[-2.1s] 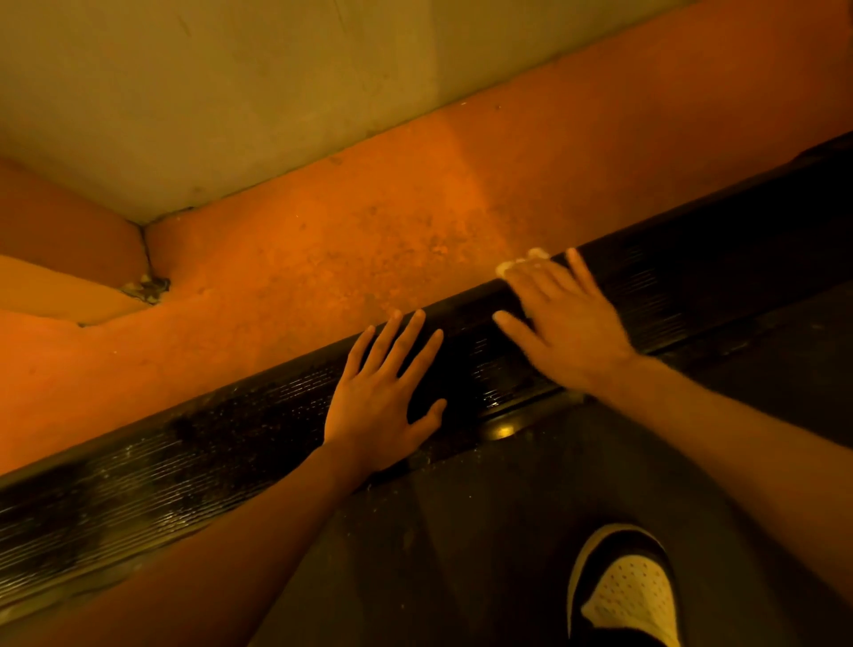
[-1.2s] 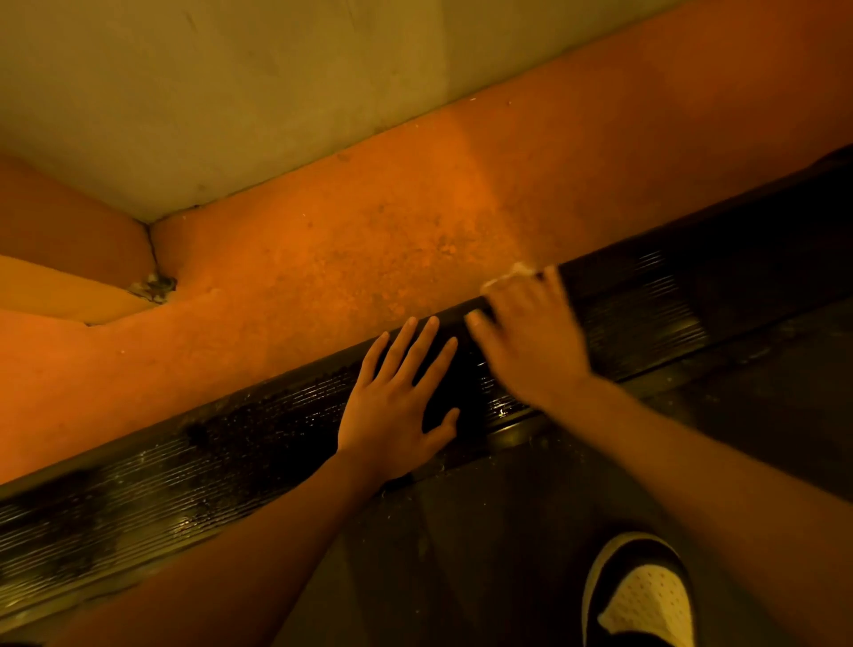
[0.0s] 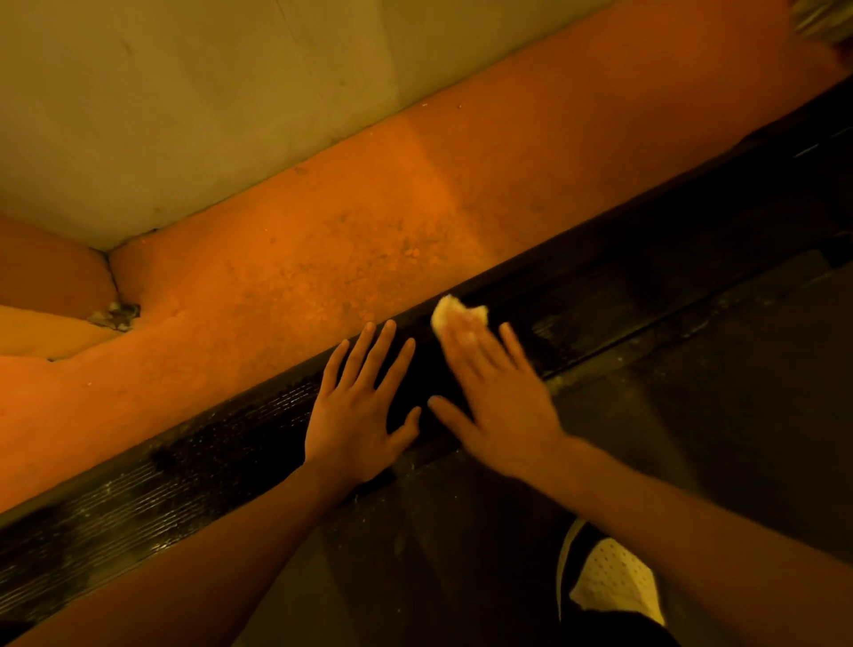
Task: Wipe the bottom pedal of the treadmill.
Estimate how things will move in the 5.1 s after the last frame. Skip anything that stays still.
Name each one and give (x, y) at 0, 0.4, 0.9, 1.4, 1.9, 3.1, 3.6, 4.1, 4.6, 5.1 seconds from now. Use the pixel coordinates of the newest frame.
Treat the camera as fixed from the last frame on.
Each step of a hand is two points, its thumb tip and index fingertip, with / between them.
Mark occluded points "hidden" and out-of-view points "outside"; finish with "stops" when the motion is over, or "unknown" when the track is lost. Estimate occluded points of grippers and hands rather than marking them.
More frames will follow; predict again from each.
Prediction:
small white wiping cloth: (456, 316) (649, 250) (664, 273) (613, 296) (472, 363) (461, 286) (439, 288) (461, 349) (443, 365) (427, 377)
left hand: (417, 401)/(403, 338) (415, 399)/(403, 337) (415, 399)/(403, 337) (415, 400)/(403, 338) (415, 401)/(403, 338) (414, 400)/(403, 338) (413, 402)/(403, 338) (411, 403)/(404, 339) (415, 399)/(407, 337) (285, 465)/(283, 402)
right hand: (434, 391)/(448, 325) (594, 300)/(630, 252) (616, 337)/(650, 274) (584, 368)/(605, 298) (463, 453)/(469, 367) (443, 366)/(453, 291) (425, 360)/(436, 293) (456, 434)/(463, 357) (408, 450)/(437, 373) (388, 443)/(425, 369)

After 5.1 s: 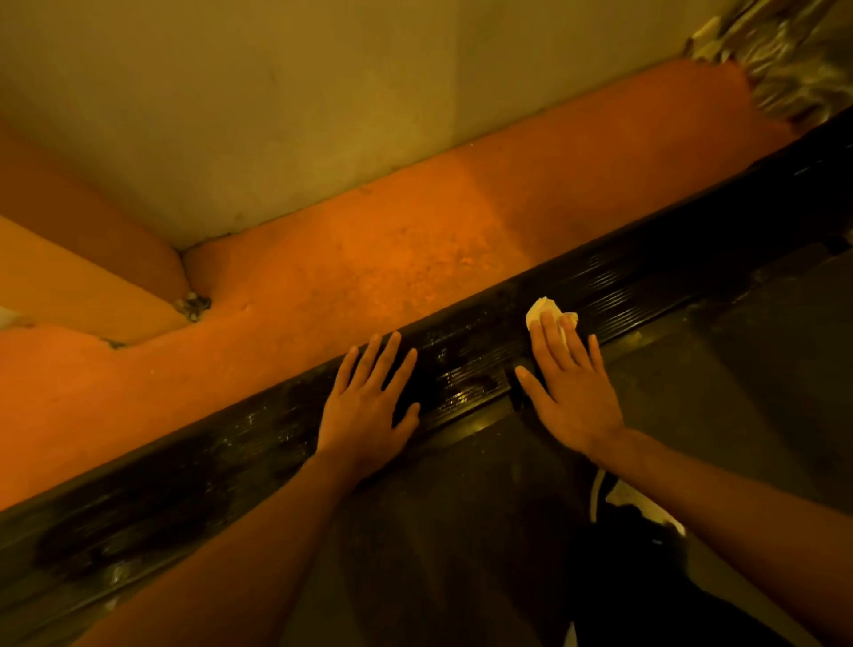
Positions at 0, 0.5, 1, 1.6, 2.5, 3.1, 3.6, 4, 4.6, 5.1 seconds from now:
small white wiping cloth: (548, 316) (506, 336) (569, 313) (574, 293) (418, 323) (417, 311) (460, 290) (532, 260) (506, 272) (408, 316)
left hand: (414, 400)/(407, 349) (399, 408)/(389, 355) stops
right hand: (521, 366)/(535, 318) (476, 403)/(500, 346) (538, 371)/(564, 321) (540, 344)/(566, 304) (413, 395)/(417, 332) (390, 368)/(407, 324) (419, 337)/(447, 307) (508, 293)/(519, 274) (488, 315)/(496, 284) (383, 369)/(396, 324)

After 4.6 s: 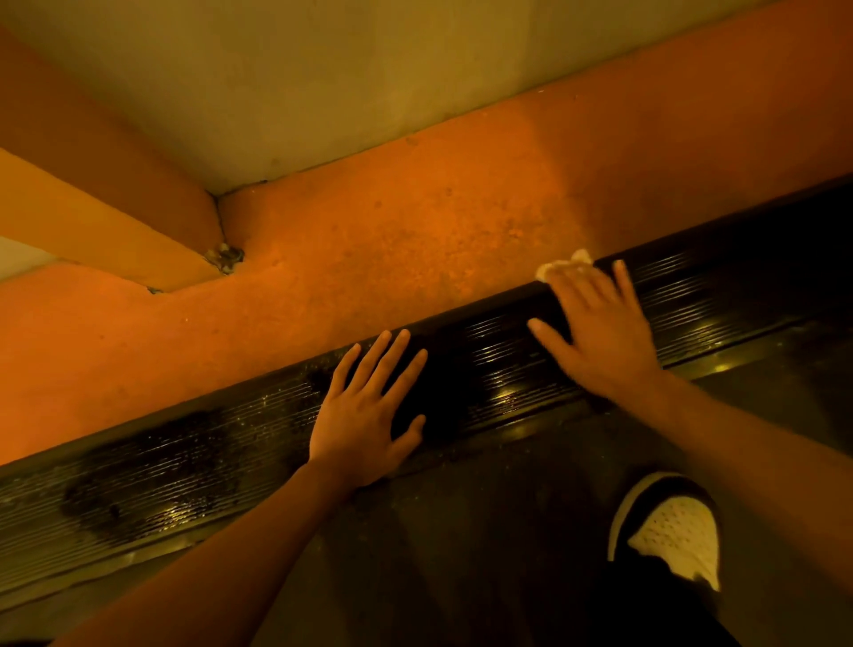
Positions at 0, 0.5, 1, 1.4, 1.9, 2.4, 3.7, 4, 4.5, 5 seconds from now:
small white wiping cloth: (564, 267) (441, 309) (516, 340) (693, 304) (604, 344) (467, 386) (494, 304) (638, 301) (648, 309) (465, 356)
left hand: (419, 410)/(415, 349) (418, 411)/(415, 348) (419, 409)/(415, 347) (420, 408)/(416, 346) (420, 408)/(416, 346) (420, 409)/(416, 347) (420, 409)/(416, 347) (419, 408)/(415, 346) (420, 407)/(416, 347) (402, 415)/(399, 352)
right hand: (535, 316)/(550, 277) (407, 369)/(428, 313) (480, 425)/(508, 350) (641, 368)/(677, 312) (576, 428)/(601, 349) (464, 479)/(472, 387) (489, 374)/(497, 312) (587, 360)/(627, 311) (598, 367)/(639, 315) (448, 430)/(459, 361)

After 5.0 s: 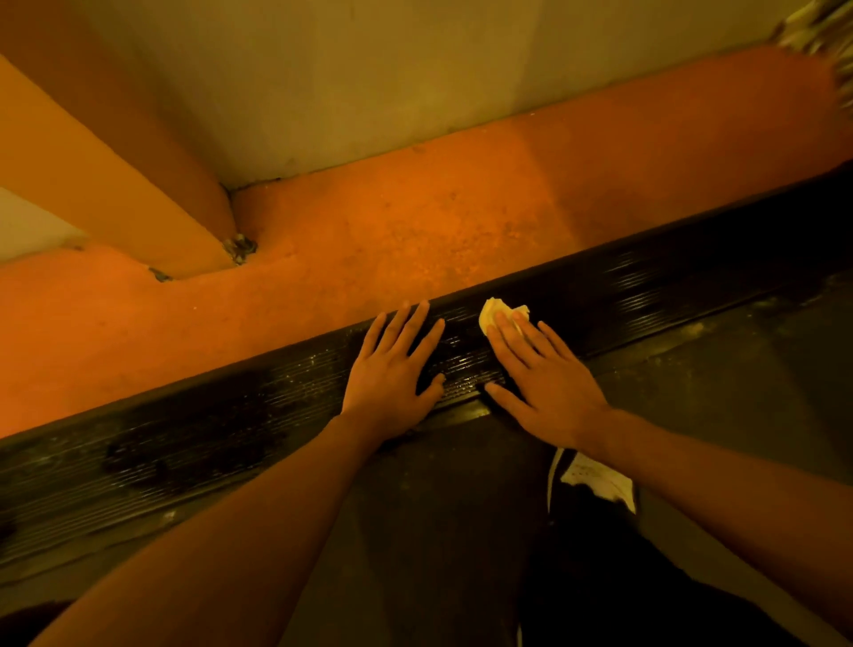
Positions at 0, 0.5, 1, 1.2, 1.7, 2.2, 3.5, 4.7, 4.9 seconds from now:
small white wiping cloth: (500, 316) (480, 305) (483, 306) (481, 309) (484, 302) (364, 312) (350, 321) (356, 329) (462, 312)
left hand: (442, 371)/(436, 318) (358, 387)/(340, 335) (362, 384)/(344, 334) (364, 384)/(346, 334) (346, 397)/(334, 341) (344, 398)/(315, 340) stops
right hand: (488, 378)/(491, 324) (466, 358)/(467, 313) (463, 366)/(471, 318) (460, 367)/(473, 312) (465, 361)/(476, 312) (316, 361)/(350, 326) (325, 373)/(339, 329) (329, 394)/(348, 343) (439, 373)/(455, 326)

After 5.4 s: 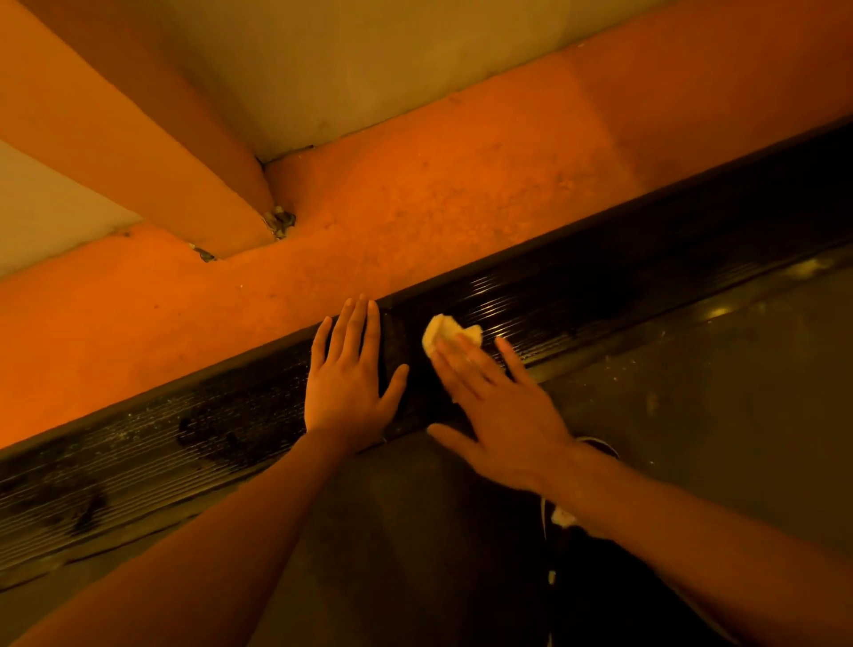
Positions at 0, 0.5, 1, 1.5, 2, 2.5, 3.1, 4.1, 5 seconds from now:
small white wiping cloth: (448, 335) (462, 347) (649, 284) (645, 264) (469, 281) (404, 276) (428, 267) (621, 235) (457, 333)
right hand: (433, 418)/(444, 348) (419, 440)/(448, 361) (566, 335)/(621, 286) (593, 326)/(629, 269) (450, 361)/(461, 298) (355, 337)/(385, 292) (376, 325)/(409, 287) (562, 295)/(601, 248) (418, 410)/(442, 348)

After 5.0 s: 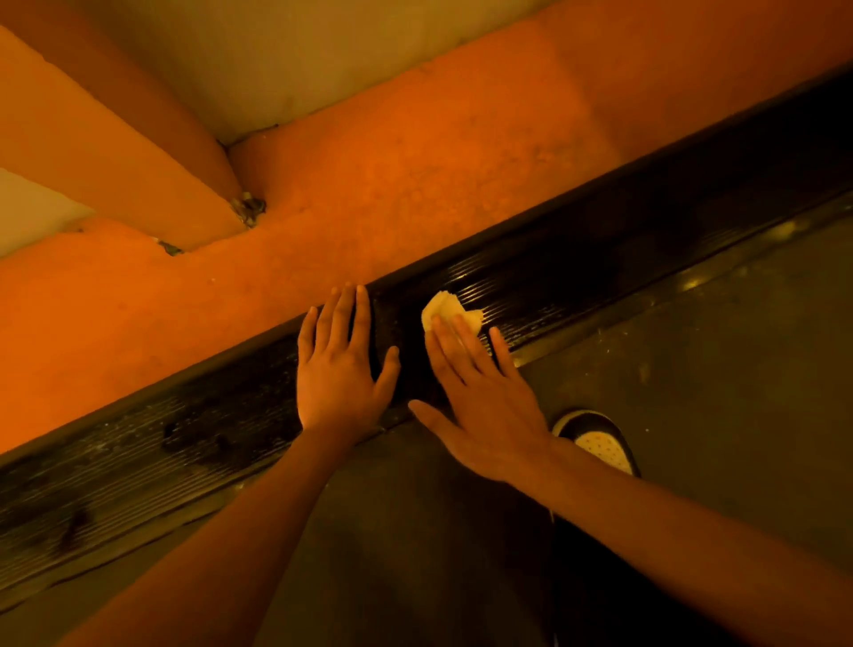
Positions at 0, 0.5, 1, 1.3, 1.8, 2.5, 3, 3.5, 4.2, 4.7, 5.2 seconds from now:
small white wiping cloth: (449, 315) (412, 332) (393, 303) (411, 270) (382, 267) (377, 271) (247, 355) (265, 345) (281, 346) (309, 353) (323, 339)
left hand: (389, 344)/(355, 290) (303, 396)/(276, 330) (251, 413)/(220, 355) stops
right hand: (416, 396)/(434, 331) (379, 399)/(402, 330) (364, 375)/(391, 307) (366, 325)/(409, 266) (344, 321)/(380, 281) (340, 327)/(373, 280) (240, 441)/(252, 365) (226, 441)/(264, 360) (249, 445)/(280, 358) (298, 434)/(304, 365) (321, 419)/(318, 356)

